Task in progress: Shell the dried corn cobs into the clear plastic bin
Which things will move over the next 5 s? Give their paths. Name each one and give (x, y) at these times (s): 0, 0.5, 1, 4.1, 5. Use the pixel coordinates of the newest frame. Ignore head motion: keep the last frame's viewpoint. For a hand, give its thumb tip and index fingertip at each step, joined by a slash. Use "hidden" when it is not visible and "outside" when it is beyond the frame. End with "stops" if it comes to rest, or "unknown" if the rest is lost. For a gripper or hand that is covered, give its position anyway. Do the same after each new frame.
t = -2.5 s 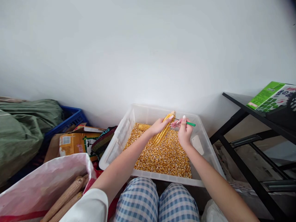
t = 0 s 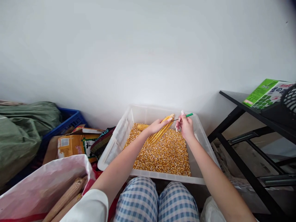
yellow dried corn cob: (161, 129) (161, 129) (159, 131) (167, 116) (166, 122)
green-handled screwdriver: (184, 117) (184, 117) (183, 118) (175, 117) (171, 118)
right hand: (184, 113)/(180, 120) (185, 113)/(179, 120) (181, 114)/(177, 121) (173, 119)/(167, 119) (172, 123)/(164, 124)

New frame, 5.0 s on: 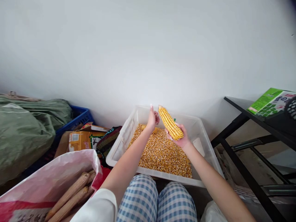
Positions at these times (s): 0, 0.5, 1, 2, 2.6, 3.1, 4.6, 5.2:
yellow dried corn cob: (170, 123) (169, 123) (175, 121) (173, 123) (177, 122) (182, 120) (174, 124) (167, 123)
green-handled screwdriver: (175, 120) (174, 120) (180, 120) hidden hidden hidden (179, 121) (181, 117)
left hand: (151, 108)/(156, 116) (148, 107)/(148, 113) (167, 112)/(168, 121) (150, 110)/(152, 117) (159, 108)/(160, 117) (170, 114)/(171, 126) (96, 154)/(99, 131) (165, 109)/(169, 115)
right hand: (176, 125)/(169, 125) (176, 125)/(169, 125) (182, 121)/(175, 121) (180, 124)/(172, 126) (184, 123)/(178, 126) (190, 121)/(183, 123) (180, 124)/(173, 124) (179, 118)/(172, 121)

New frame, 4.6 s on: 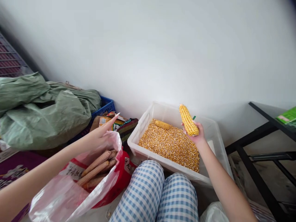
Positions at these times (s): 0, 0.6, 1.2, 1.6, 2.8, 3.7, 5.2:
yellow dried corn cob: (188, 121) (181, 119) (177, 120) (174, 119) (179, 117) (181, 117) (178, 117)
green-handled screwdriver: (193, 118) (195, 116) hidden hidden (182, 141) stops
left hand: (124, 133)/(125, 116) (181, 106)/(184, 112) (172, 104)/(179, 109) unknown
right hand: (194, 122)/(187, 121) (193, 116)/(186, 119) (180, 123)/(174, 126) (171, 128)/(175, 124) (177, 125)/(181, 123) (180, 123)/(180, 122) (179, 126)/(185, 120)

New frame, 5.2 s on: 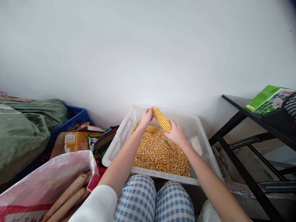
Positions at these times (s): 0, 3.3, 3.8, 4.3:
yellow dried corn cob: (162, 120) (165, 114) (169, 123) (170, 127)
left hand: (152, 106)/(152, 113) (166, 109)/(168, 111) (167, 115)/(177, 122) (173, 122)/(175, 126)
right hand: (164, 130)/(169, 122) (175, 122)/(172, 115) unknown

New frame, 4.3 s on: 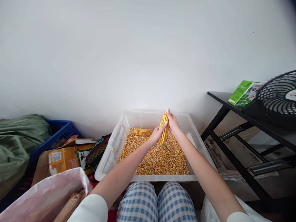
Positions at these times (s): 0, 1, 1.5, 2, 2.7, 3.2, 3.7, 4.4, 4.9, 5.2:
left hand: (166, 124)/(168, 127) (167, 127)/(171, 130) (166, 128)/(172, 136) (168, 127)/(171, 130) (169, 129)/(171, 130) (166, 125)/(170, 129) (164, 124)/(170, 130) (161, 123)/(170, 131) stops
right hand: (169, 112)/(165, 115) (174, 115)/(169, 117) (172, 116)/(170, 118) (172, 116)/(168, 117) (174, 117)/(169, 120) (170, 117)/(167, 117) (168, 119)/(167, 118) (166, 120)/(166, 116) (164, 124)/(166, 114) (164, 124)/(166, 114)

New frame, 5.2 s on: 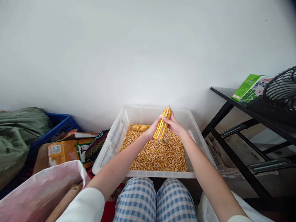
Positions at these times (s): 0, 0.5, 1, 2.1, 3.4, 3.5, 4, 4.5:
yellow dried corn cob: (162, 123) (162, 123) (161, 122) (159, 121) (156, 118) stops
left hand: (160, 117)/(170, 126) (159, 117)/(169, 124) (158, 116)/(168, 123) (157, 115)/(167, 121) (152, 113)/(163, 119) (152, 112)/(162, 116) (150, 111)/(159, 113) (150, 112)/(159, 117)
right hand: (164, 119)/(166, 109) (161, 123)/(164, 111) (160, 121)/(165, 110) (158, 122)/(163, 111) (158, 120)/(158, 112) (155, 123)/(157, 113) (154, 127)/(155, 114) (153, 131)/(155, 115)

